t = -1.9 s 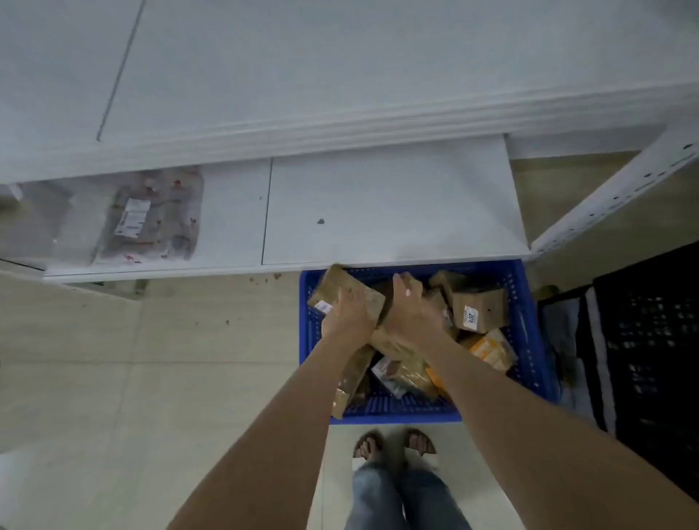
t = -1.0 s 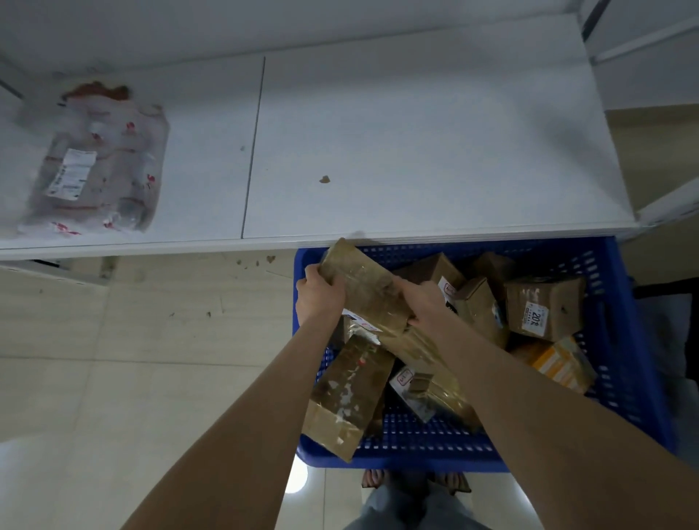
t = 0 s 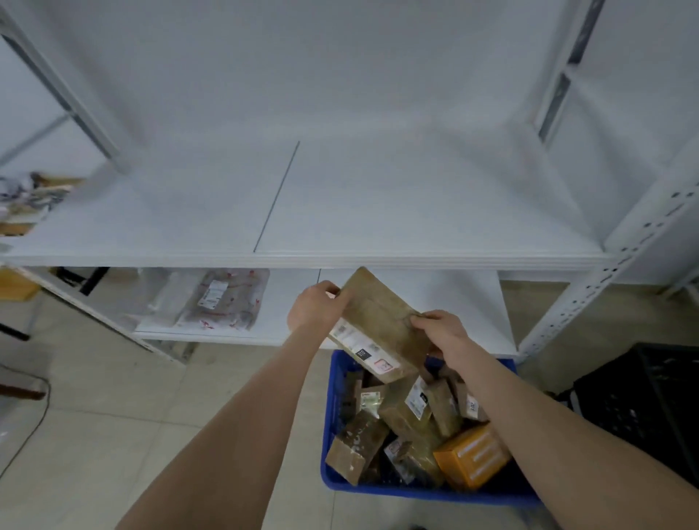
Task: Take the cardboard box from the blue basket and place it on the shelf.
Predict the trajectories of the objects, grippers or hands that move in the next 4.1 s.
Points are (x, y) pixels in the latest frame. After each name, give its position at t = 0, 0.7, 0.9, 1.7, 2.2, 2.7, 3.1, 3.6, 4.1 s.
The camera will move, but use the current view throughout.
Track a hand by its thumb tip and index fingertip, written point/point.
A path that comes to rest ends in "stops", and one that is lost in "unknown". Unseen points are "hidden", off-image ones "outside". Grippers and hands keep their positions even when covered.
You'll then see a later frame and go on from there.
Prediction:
flat cardboard box with 010 label: (378, 325) (304, 262) (294, 252) (314, 204) outside hidden hidden hidden outside
left hand: (347, 286)/(340, 291) (296, 197)/(307, 204) (284, 175)/(284, 165) (279, 206)/(292, 209) (290, 51)/(321, 39) unknown
right hand: (409, 317)/(415, 317) (293, 307)/(341, 267) (301, 290)/(332, 270) (335, 257)/(336, 250) (413, 124)/(421, 88) unknown

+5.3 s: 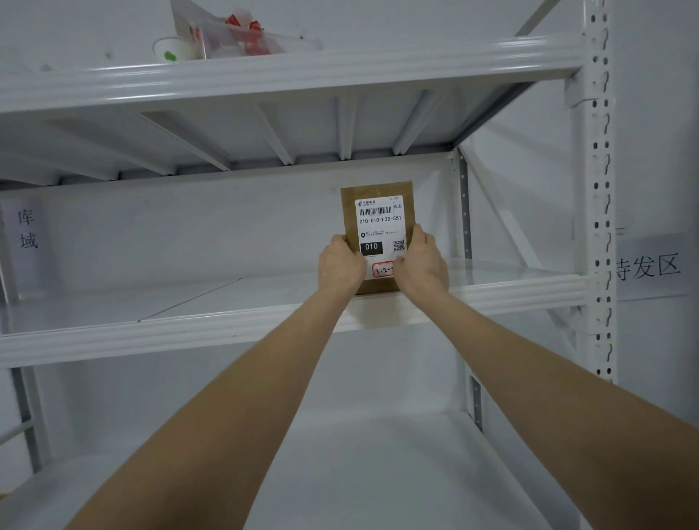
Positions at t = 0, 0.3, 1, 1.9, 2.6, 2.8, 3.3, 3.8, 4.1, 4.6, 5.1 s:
flat cardboard box with 010 label: (379, 237) (376, 236) (374, 236) (389, 235) (340, 404) stops
left hand: (351, 250)/(345, 240) (352, 236)/(338, 204) (355, 224)/(352, 187) (347, 254)/(349, 219) outside/(336, 493) outside outside outside outside outside outside
right hand: (402, 256)/(415, 229) (401, 248)/(416, 203) (386, 233)/(385, 187) (379, 255)/(381, 209) outside/(384, 479) outside outside outside outside outside outside

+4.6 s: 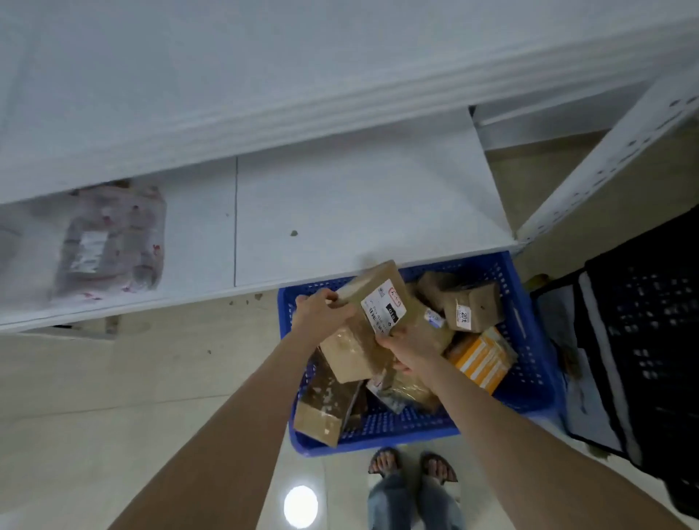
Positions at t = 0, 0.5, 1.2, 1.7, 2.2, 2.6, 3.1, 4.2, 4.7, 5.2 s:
tall glossy taped cardboard box: (367, 320) (352, 312) (266, 170) outside hidden hidden hidden hidden hidden hidden
left hand: (351, 307)/(340, 299) (301, 265)/(316, 167) outside unknown
right hand: (371, 336)/(383, 332) (351, 315)/(361, 192) (163, 29)/(259, 20) unknown

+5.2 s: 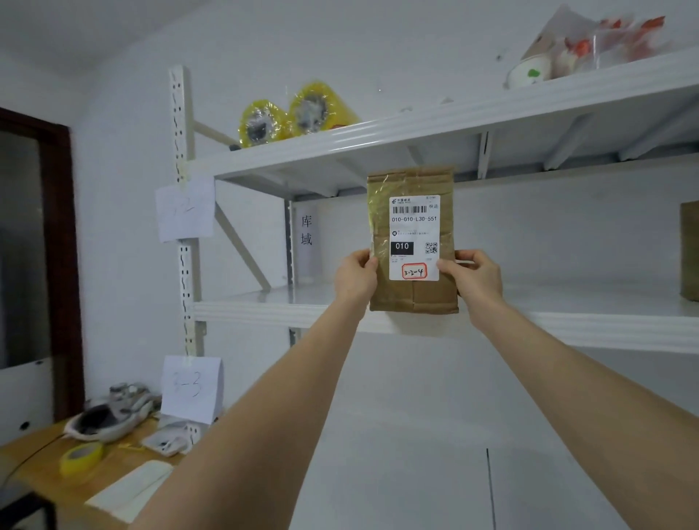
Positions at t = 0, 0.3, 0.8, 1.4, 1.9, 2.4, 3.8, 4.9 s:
tall glossy taped cardboard box: (413, 240) (385, 232) (465, 230) (541, 242) (532, 242) (532, 245) (523, 246) hidden
left hand: (371, 257)/(378, 253) (349, 245)/(355, 243) (428, 245)/(427, 233) (499, 270)/(496, 249) (507, 265)/(485, 252) (528, 230)/(513, 161) (502, 221)/(505, 180) outside
right hand: (437, 260)/(449, 254) (406, 249)/(417, 246) (494, 248)/(503, 244) (575, 276)/(585, 257) (556, 273)/(586, 251) (541, 282)/(538, 232) (546, 279)/(528, 245) outside

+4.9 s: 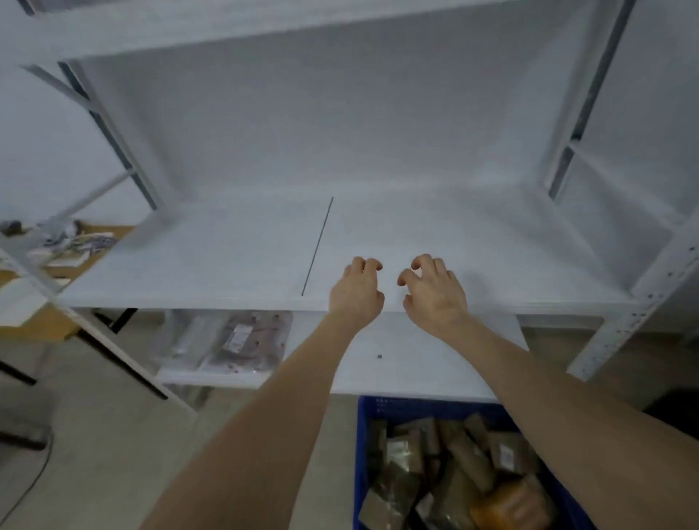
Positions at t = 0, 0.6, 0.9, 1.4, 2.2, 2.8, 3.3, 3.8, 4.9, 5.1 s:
small cardboard box with 060 label: (511, 452) (511, 452) (511, 452) (515, 450) (451, 414) (440, 371) (451, 334) (418, 316) (386, 313) (383, 325)
left hand: (372, 288)/(375, 263) (421, 430)/(418, 411) (454, 464)/(448, 451) (493, 436)/(486, 433) (438, 394)/(436, 410) (416, 357)/(424, 371) (450, 338)/(423, 350) (398, 353)/(368, 294) (364, 313)/(361, 317) (353, 313)/(351, 319)
right hand: (410, 290)/(400, 274) (461, 441)/(455, 415) (482, 463)/(475, 432) (507, 432)/(528, 434) (455, 393)/(459, 399) (436, 339)/(431, 365) (453, 357)/(463, 313) (436, 293)/(437, 308) (407, 296)/(414, 309) (412, 296)/(413, 309)

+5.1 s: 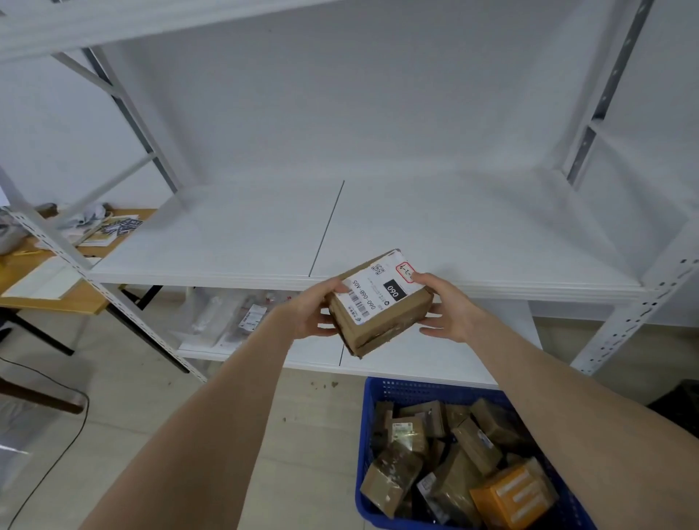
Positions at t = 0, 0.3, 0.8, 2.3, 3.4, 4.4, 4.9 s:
small cardboard box with 060 label: (379, 303) (373, 267) (380, 250) outside outside outside outside
left hand: (351, 291)/(350, 297) (366, 267)/(351, 283) (377, 265)/(365, 247) outside outside outside outside
right hand: (408, 276)/(412, 289) (389, 282)/(393, 284) (401, 267)/(401, 274) outside outside outside outside

